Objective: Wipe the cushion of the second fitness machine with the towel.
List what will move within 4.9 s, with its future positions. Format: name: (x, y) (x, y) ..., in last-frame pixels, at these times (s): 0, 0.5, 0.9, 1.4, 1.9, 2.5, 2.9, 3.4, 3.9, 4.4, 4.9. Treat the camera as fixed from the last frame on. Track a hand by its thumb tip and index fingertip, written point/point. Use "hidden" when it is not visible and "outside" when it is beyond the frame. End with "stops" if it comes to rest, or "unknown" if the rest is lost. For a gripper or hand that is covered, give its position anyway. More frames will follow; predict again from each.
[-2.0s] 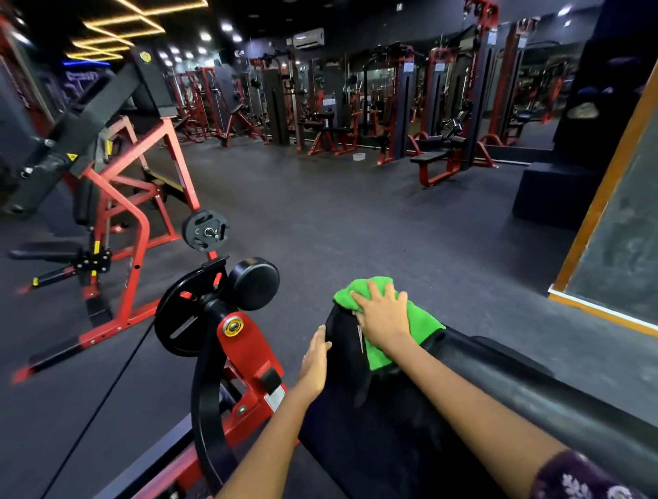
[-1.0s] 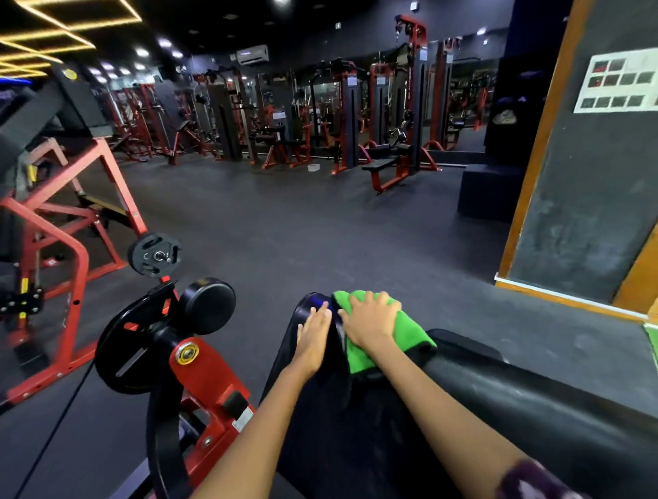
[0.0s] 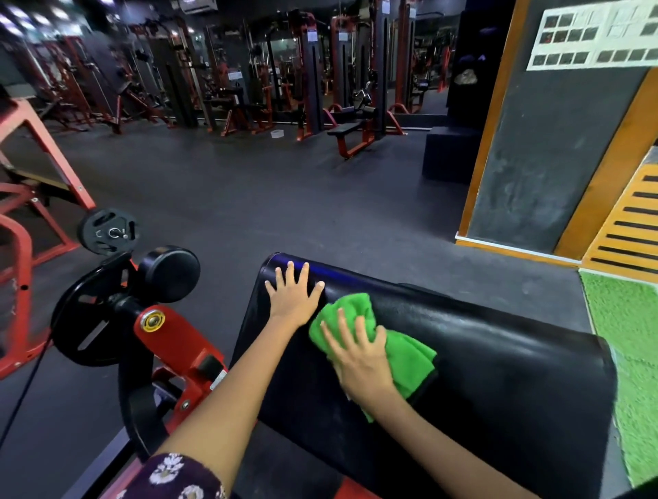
green microfiber towel: (372, 350) (379, 366) (417, 412) (495, 360) (463, 371) (478, 404) (525, 380) (552, 475) (537, 359) (455, 317) (393, 284)
left hand: (317, 281)/(302, 263) (335, 279)/(328, 267) (335, 284)/(326, 269) (341, 283)/(331, 267) (363, 287)/(333, 270) (365, 297)/(341, 277) (380, 332)/(352, 306) (419, 422)/(388, 385) (444, 378)/(410, 350) (349, 288)/(325, 284) (322, 295)/(317, 288)
right hand: (342, 374)/(337, 336) (352, 398)/(336, 365) (391, 430)/(368, 415) (457, 353)/(449, 315) (428, 382)/(412, 339) (433, 405)/(428, 364) (483, 395)/(473, 348) outside/(497, 467) (488, 358)/(467, 320) (420, 321)/(396, 296) (366, 284)/(348, 272)

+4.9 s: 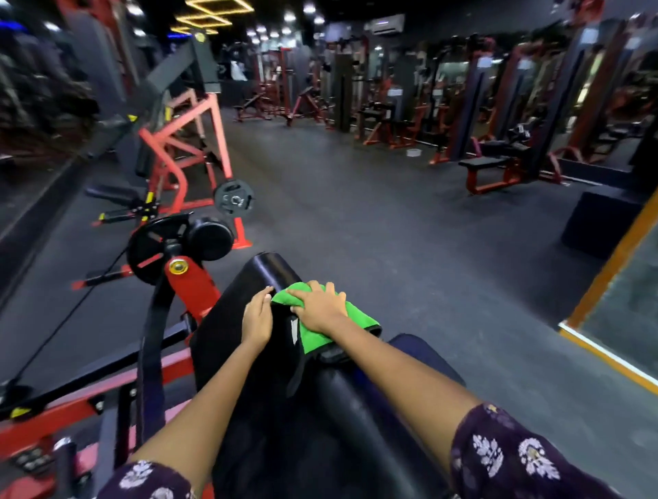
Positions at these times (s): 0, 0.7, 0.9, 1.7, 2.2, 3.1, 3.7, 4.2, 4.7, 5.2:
green microfiber towel: (325, 317) (301, 285) (297, 275) (290, 269) (340, 322) (419, 394) (476, 455) (454, 439) (437, 457) (462, 471)
left hand: (265, 299)/(270, 292) (267, 262)/(255, 280) (276, 273)/(259, 278) (291, 341)/(269, 335) (340, 405)/(304, 401) (439, 470)/(381, 472) outside/(398, 484) (535, 475)/outside (473, 468)/outside outside
right hand: (292, 305)/(290, 289) (278, 275)/(270, 270) (274, 267)/(267, 258) (268, 272)/(258, 264) (330, 336)/(300, 335) (413, 403)/(380, 383) (479, 486)/(464, 475) (467, 479)/outside outside outside

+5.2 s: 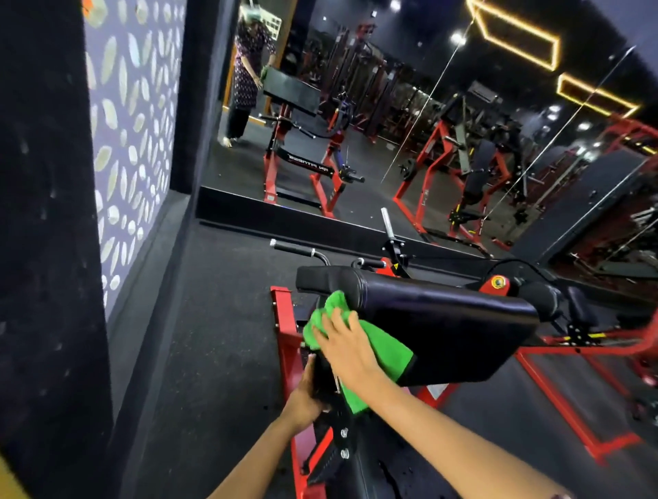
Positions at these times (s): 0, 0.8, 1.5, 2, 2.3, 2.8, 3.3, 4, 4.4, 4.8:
green microfiber towel: (359, 348) (377, 321) (346, 272) (329, 260) (313, 264) (314, 262) (309, 266) (324, 264) (366, 276) (405, 297)
left hand: (322, 407)/(312, 355) (351, 383)/(324, 336) (352, 317)/(337, 288) (305, 292)/(307, 284) (323, 277)/(319, 268) (340, 270)/(319, 273) (343, 263)/(320, 273) (313, 271)/(292, 275) (302, 268)/(332, 269) (344, 269)/(350, 268)
right hand: (329, 339)/(312, 317) (355, 339)/(344, 324) (331, 279)/(319, 274) (318, 272)/(307, 273) (301, 274)/(295, 274) (303, 270)/(296, 279) (298, 274)/(294, 279) (311, 278)/(307, 286) (334, 280)/(327, 286) (382, 308)/(368, 280)

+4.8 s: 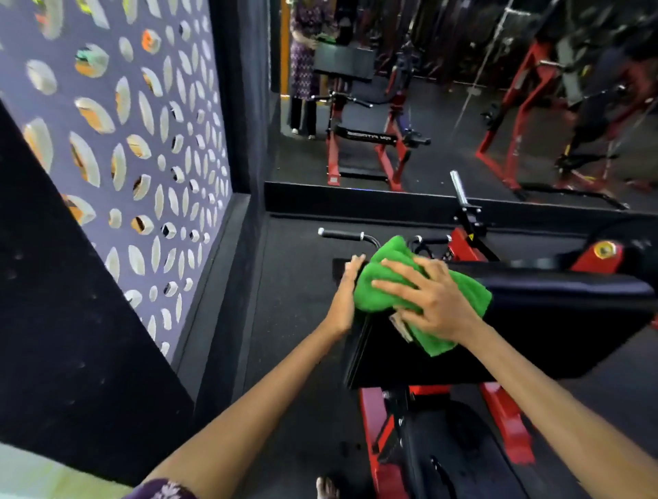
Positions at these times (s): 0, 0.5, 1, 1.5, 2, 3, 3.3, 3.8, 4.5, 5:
green microfiber towel: (422, 293) (439, 327) (401, 347) (368, 355) (357, 369) (382, 364) (368, 385) (389, 386) (403, 371) (414, 373)
left hand: (350, 265)/(364, 262) (394, 278)/(383, 272) (395, 268)/(378, 275) (417, 306)/(422, 285) (437, 298)/(442, 257) (439, 316)/(449, 267) (434, 340)/(457, 292) (435, 348)/(459, 291) (435, 346)/(461, 285) (441, 344)/(459, 278)
right hand: (395, 306)/(376, 277) (422, 313)/(446, 292) (414, 321)/(440, 320) (389, 339)/(401, 342) (377, 353)/(398, 358) (417, 357)/(433, 366) (398, 373)/(415, 383) (419, 375)/(434, 386) (412, 349)/(440, 345) (422, 347)/(452, 338)

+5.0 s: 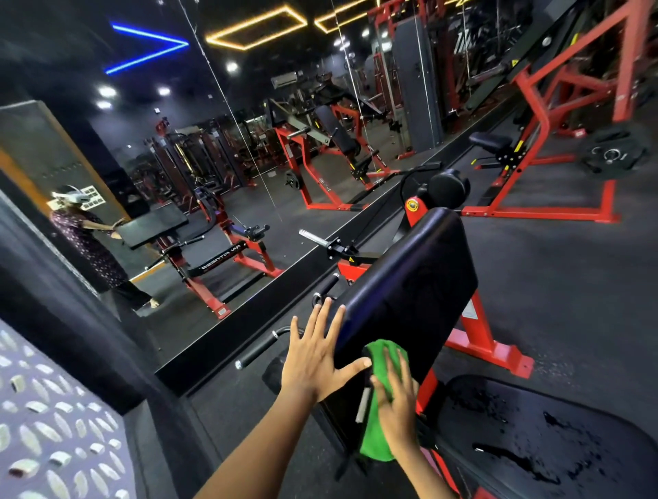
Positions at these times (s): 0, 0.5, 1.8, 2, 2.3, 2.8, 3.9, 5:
green microfiber towel: (386, 399) (392, 344) (408, 375) (404, 360) (417, 366) (425, 339) (412, 306) (427, 360)
left hand: (369, 360)/(340, 303) (372, 364)/(343, 306) (411, 286)/(396, 260) (414, 292)/(399, 263) (413, 291)/(399, 263) (411, 288)/(399, 264) (414, 262)/(400, 240) (429, 274)/(412, 245)
right hand: (371, 374)/(381, 344) (381, 313)/(392, 292) (415, 342)/(428, 340) (407, 327)/(421, 326) (426, 333)/(444, 336) (431, 311)/(442, 310) (402, 285)/(411, 273) (426, 332)/(439, 328)

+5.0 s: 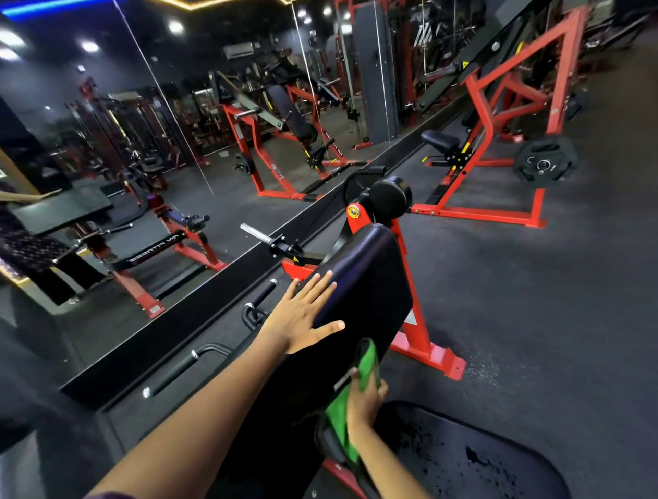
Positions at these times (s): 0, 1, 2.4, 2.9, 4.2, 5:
green microfiber towel: (351, 401) (372, 368) (381, 298) (392, 284) (405, 324) (396, 348)
left hand: (345, 324)/(335, 277) (373, 258)/(362, 242) (372, 249)/(367, 244) (388, 241)/(380, 228) (390, 240)/(389, 224) (388, 240)/(387, 224)
right hand: (351, 370)/(367, 362) (374, 339)/(381, 334) (384, 275)/(394, 273) (391, 261)/(403, 255) (409, 301)/(418, 299) (399, 320)/(410, 319)

